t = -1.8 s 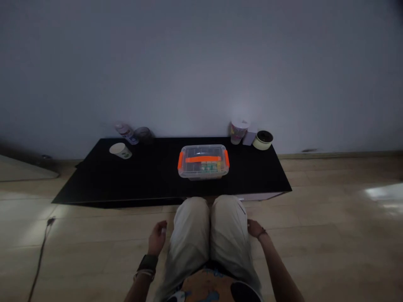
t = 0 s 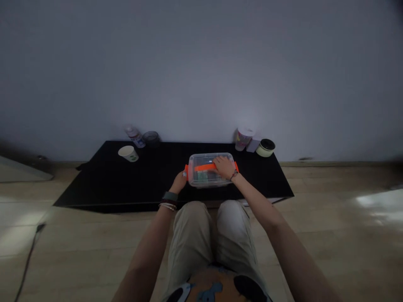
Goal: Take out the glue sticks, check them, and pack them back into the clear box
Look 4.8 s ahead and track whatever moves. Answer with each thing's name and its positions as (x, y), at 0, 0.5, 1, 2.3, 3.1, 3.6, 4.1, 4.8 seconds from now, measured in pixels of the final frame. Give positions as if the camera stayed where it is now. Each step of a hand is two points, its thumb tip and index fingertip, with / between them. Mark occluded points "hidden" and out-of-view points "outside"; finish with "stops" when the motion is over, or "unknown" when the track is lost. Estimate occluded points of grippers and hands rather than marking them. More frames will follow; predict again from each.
clear plastic box with orange latches: (211, 173) (207, 172) (204, 170) (201, 170) (184, 161) stops
clear lid with orange handle: (211, 167) (211, 162) (249, 162) (249, 172) stops
green glue stick: hidden hidden (204, 175) hidden (205, 195) (199, 203) (191, 212) (214, 188)
white glue stick cap: hidden hidden (203, 170) hidden (202, 189) (225, 177) (251, 164) (206, 167)
right hand: (209, 169)/(214, 164) (212, 162)/(217, 162) (247, 160)/(250, 164) unknown

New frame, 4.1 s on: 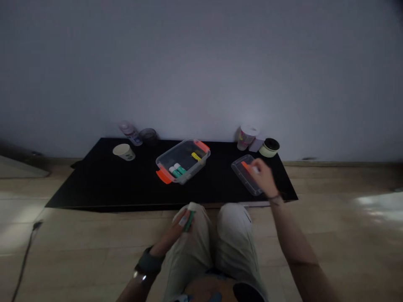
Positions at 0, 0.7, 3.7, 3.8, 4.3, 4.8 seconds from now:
green glue stick: (190, 218) (214, 191) (230, 175) stops
yellow glue stick: (196, 157) (196, 157) (172, 245) (176, 237) (198, 209) (205, 185)
white glue stick cap: (255, 169) (206, 170) stops
yellow glue stick cap: (194, 154) (194, 154) hidden (263, 189) (212, 178) (212, 174)
left hand: (189, 213)/(193, 220) (209, 195)/(213, 191) (178, 236)/(183, 255) (179, 228)/(185, 244) (197, 207)/(202, 207) (196, 205)/(198, 198)
right hand: (247, 168)/(248, 171) (211, 197)/(213, 193) (263, 194)/(260, 208) (248, 187)/(249, 194) (211, 186)/(212, 182) (202, 190)/(206, 185)

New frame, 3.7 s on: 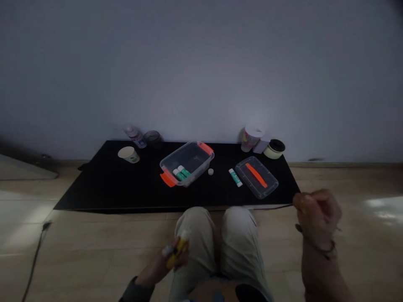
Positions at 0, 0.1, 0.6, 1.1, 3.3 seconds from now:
yellow glue stick: (178, 249) (182, 241) (203, 211) (210, 185) (205, 185)
green glue stick: (184, 172) (184, 172) (184, 172) (184, 172) (192, 246)
yellow glue stick cap: hidden (273, 194) (217, 179) stops
white glue stick cap: (181, 168) (181, 168) (181, 168) (181, 168) (269, 179)
left hand: (184, 239)/(189, 258) (185, 230)/(191, 246) (202, 208)/(207, 208) (201, 207)/(203, 199) (190, 243)/(196, 255)
right hand: (271, 198)/(269, 213) (255, 191)/(256, 197) (216, 187)/(216, 183) (207, 191)/(211, 186) (259, 174)/(255, 179)

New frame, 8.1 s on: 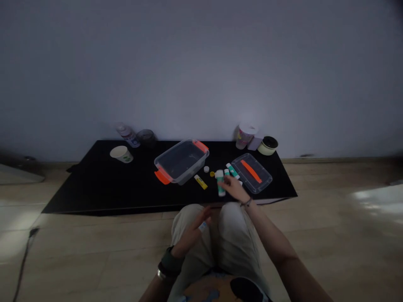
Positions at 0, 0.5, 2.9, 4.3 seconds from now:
green glue stick: (220, 183) (215, 162) (214, 168) (214, 168)
right hand: (217, 184)/(219, 182) (214, 164)/(218, 159) (274, 204)/(263, 235) (243, 157)/(238, 174)

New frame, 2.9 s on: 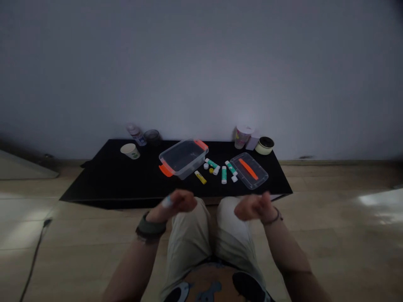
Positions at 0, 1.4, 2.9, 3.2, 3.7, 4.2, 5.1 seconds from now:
green glue stick: (224, 174) (224, 174) (216, 177) (203, 190) (203, 188) (206, 190) (204, 186)
white glue stick cap: (234, 179) (234, 179) (234, 179) (234, 179) (231, 180) (210, 179) (202, 179)
left hand: (176, 174)/(179, 197) (193, 156)/(195, 170) (207, 186)/(210, 187) (205, 185)/(207, 188) (206, 185)/(206, 187) (208, 190)/(210, 193) (205, 187)/(207, 185)
right hand: (259, 187)/(250, 216) (238, 154)/(233, 169) (212, 184)/(217, 177) (207, 191)/(210, 188) (229, 182)/(230, 177) (210, 181)/(212, 177) (207, 196)/(208, 186)

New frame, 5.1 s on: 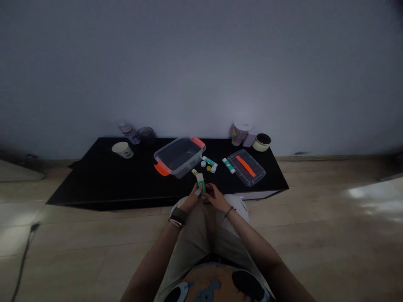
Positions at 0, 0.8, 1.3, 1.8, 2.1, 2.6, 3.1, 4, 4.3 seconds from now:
green glue stick: (201, 185) (221, 196) (209, 208) (211, 203) (213, 200) (215, 195) (213, 188) (213, 189) (212, 192)
white glue stick cap: (200, 177) (219, 189) hidden hidden hidden (213, 188) (211, 181) (209, 182) (209, 185)
left hand: (203, 185)/(205, 183) (196, 211)/(201, 197) (212, 195)/(218, 190) (222, 198)/(230, 192) (220, 199)/(226, 190) (216, 185)/(218, 182) (210, 179)/(214, 176) (213, 182)/(213, 176) (212, 184)/(214, 180)
right hand: (205, 195)/(206, 184) (215, 202)/(218, 200) (201, 213)/(203, 209) (208, 207)/(209, 206) (206, 208)/(208, 205) (206, 203)/(211, 207) (204, 196)/(209, 198) (207, 196)/(211, 197) (202, 200)/(205, 201)

